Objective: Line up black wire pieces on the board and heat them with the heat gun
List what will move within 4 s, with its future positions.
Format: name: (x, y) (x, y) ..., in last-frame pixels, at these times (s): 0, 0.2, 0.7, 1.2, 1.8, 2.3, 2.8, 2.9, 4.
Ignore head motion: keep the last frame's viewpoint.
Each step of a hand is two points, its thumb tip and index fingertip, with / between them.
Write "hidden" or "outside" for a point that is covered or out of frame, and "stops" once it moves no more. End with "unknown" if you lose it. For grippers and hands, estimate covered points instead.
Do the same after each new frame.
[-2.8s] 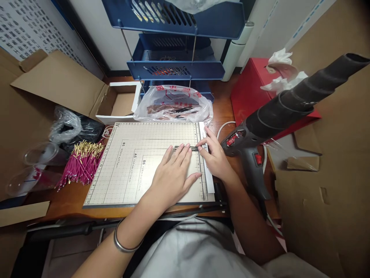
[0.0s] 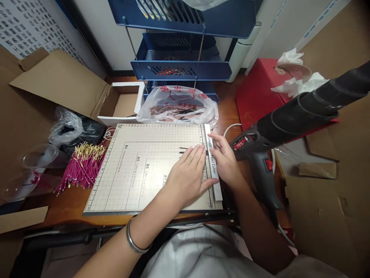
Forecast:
bunch of black wire pieces: (186, 151) (185, 150) (196, 152) (193, 153) (191, 153) (190, 153) (191, 153) (191, 153) (194, 153)
left hand: (219, 180)/(205, 150) (219, 180)/(205, 150) (202, 163)/(200, 145) (192, 155)/(194, 153) (208, 176)/(197, 154) (211, 184)/(200, 157) (214, 183)/(200, 156) (214, 184)/(201, 156) (210, 185)/(199, 155)
right hand: (210, 148)/(207, 135) (209, 148)/(206, 136) (205, 147)/(201, 143) (202, 148)/(201, 151) stops

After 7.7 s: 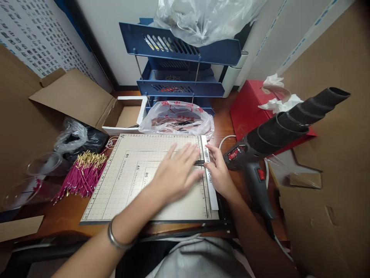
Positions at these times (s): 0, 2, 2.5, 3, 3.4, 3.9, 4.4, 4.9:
single thin black-tipped wire: hidden (183, 124) (184, 132) (185, 140) (187, 142) (194, 146) (193, 149) (194, 149)
left hand: (203, 168)/(199, 150) (181, 125)/(181, 126) (183, 134)/(183, 135) (184, 139)/(183, 141) (186, 141)/(184, 144) (190, 147)/(190, 148) (190, 150)/(189, 151) (190, 150)/(190, 152)

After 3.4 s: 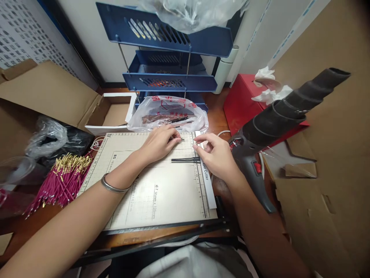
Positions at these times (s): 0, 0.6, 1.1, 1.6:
single thin black-tipped wire: (180, 139) (188, 142) (187, 145) (188, 146)
left hand: (179, 139)/(177, 141) (183, 144)/(184, 145) (184, 147)/(183, 149) (184, 147)/(184, 149)

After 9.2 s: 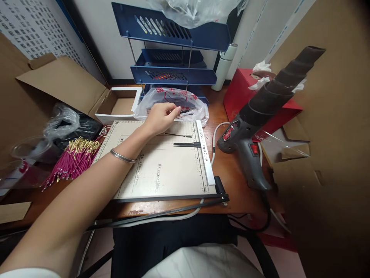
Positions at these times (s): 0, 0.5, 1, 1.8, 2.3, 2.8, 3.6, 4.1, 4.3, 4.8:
bunch of black wire pieces: (187, 144) (187, 144) (187, 144) (187, 144) (187, 144) (187, 144) (188, 142) (193, 141) (194, 141) (196, 141)
single thin black-tipped wire: (179, 135) (179, 135) (183, 136) (190, 140) (191, 140) (192, 140) hidden hidden hidden hidden
left hand: (180, 108)/(178, 119) (178, 117)/(175, 124) (181, 135)/(180, 135) (189, 138)/(187, 140) (192, 138)/(189, 140) (190, 139)/(188, 140) (189, 144)/(189, 141) (201, 162)/(194, 138) (203, 164)/(193, 140) (206, 160)/(198, 138)

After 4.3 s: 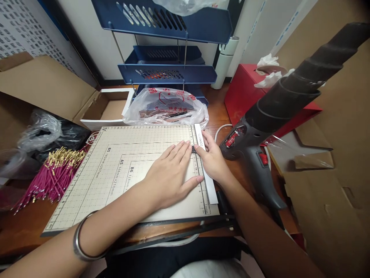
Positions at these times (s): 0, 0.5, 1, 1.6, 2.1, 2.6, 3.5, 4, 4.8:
bunch of black wire pieces: (193, 148) (196, 148) (193, 149) (187, 141) (185, 139) (178, 140) stops
left hand: (203, 177)/(192, 147) (207, 173)/(198, 145) (198, 174)/(191, 147) (192, 161)/(185, 137) (188, 136)/(188, 127) (184, 134)/(182, 134) (184, 131)/(181, 134) (182, 130)/(179, 131) (181, 128)/(179, 129)
right hand: (194, 144)/(196, 130) (198, 141)/(196, 128) (197, 140)/(196, 128) (195, 142)/(195, 128) (193, 129)/(197, 118) (189, 131)/(192, 117) (187, 129)/(189, 118) stops

